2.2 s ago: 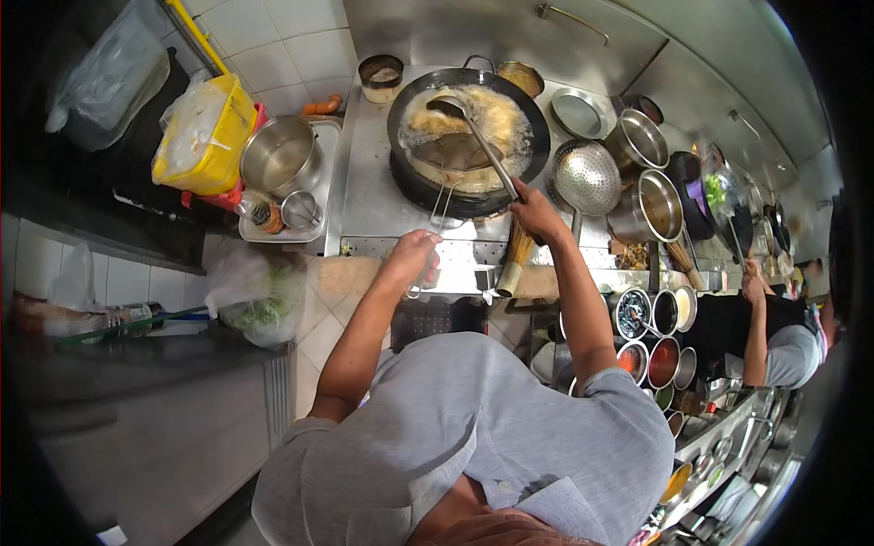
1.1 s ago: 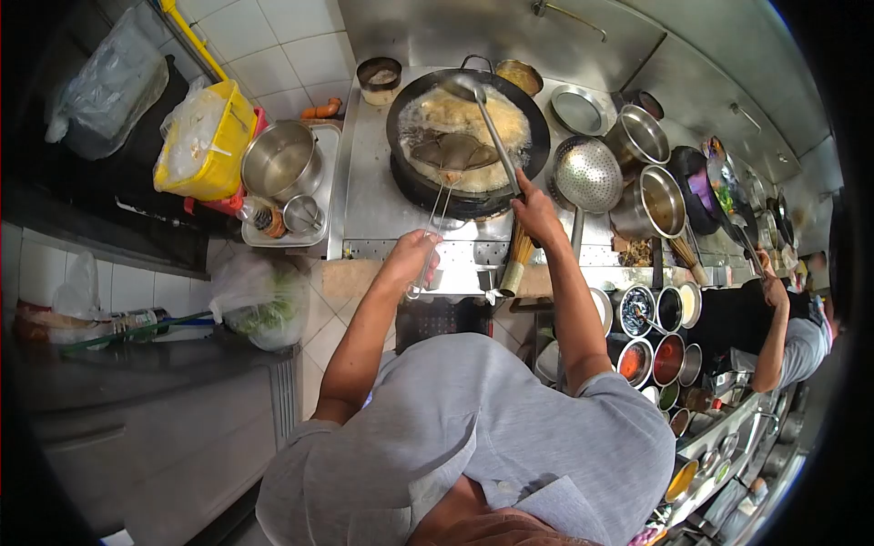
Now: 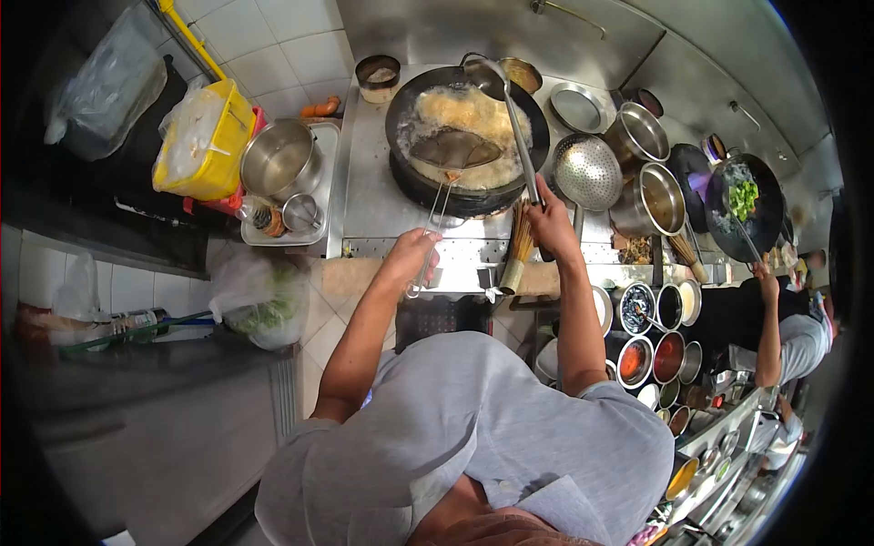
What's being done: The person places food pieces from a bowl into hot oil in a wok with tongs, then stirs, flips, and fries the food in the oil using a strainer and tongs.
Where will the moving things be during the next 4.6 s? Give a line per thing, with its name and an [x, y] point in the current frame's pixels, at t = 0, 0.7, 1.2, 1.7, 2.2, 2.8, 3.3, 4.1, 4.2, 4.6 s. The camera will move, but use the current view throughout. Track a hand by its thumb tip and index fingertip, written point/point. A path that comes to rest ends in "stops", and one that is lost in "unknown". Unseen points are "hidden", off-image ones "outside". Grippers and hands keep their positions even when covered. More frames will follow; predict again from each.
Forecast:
long steel ladle: [520, 142] [481, 136] [457, 132] [475, 142] [501, 134] [510, 135] [505, 145] [489, 146] [491, 143] [492, 130]
golden battered food piece: [462, 111] [480, 115] [480, 116] [482, 117] [465, 116] [463, 119] [477, 120] [483, 117] [484, 116] [468, 114]
right hand: [528, 209]/[537, 179] [502, 201]/[506, 168] [482, 192]/[484, 156] [495, 202]/[499, 168] [519, 181]/[518, 154] [537, 176]/[530, 159] [543, 212]/[535, 176] [527, 210]/[523, 174] [521, 200]/[519, 166] [524, 195]/[522, 157]

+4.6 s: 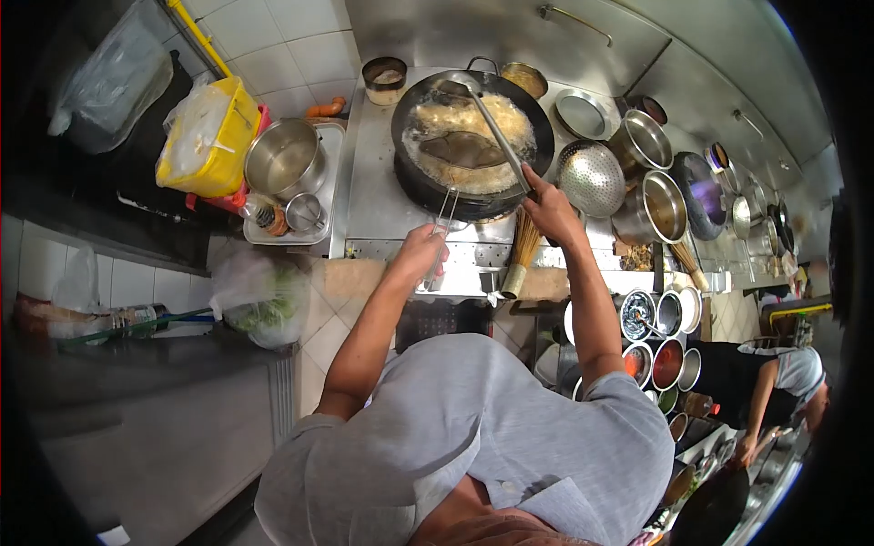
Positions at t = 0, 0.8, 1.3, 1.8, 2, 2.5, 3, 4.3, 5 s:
long steel ladle: [498, 135] [489, 147] [495, 132] [497, 142] [502, 139] [561, 156] [581, 225] [558, 253] [558, 253]
wire mesh strainer: [459, 162] [455, 162] [457, 161] [457, 163] [459, 162] [464, 163] [473, 163] [519, 214] hidden
golden battered food piece: [475, 119] [495, 121] [483, 116] [484, 119] [487, 118] [485, 119] [485, 119] [485, 119] hidden
left hand: [444, 234]/[449, 235] [442, 233]/[448, 235] [443, 232]/[448, 232] [443, 233]/[449, 233] [442, 235]/[448, 235] [451, 242]/[455, 244] [471, 248]/[472, 250] [439, 263]/[430, 278] [463, 523]/[459, 513]
right hand: [529, 200]/[528, 162] [528, 210]/[522, 174] [525, 204]/[525, 168] [519, 202]/[521, 169] [522, 208]/[526, 174] [545, 245]/[564, 216] [552, 288]/[575, 269] [489, 389]/[486, 394] [372, 457]/[365, 456]

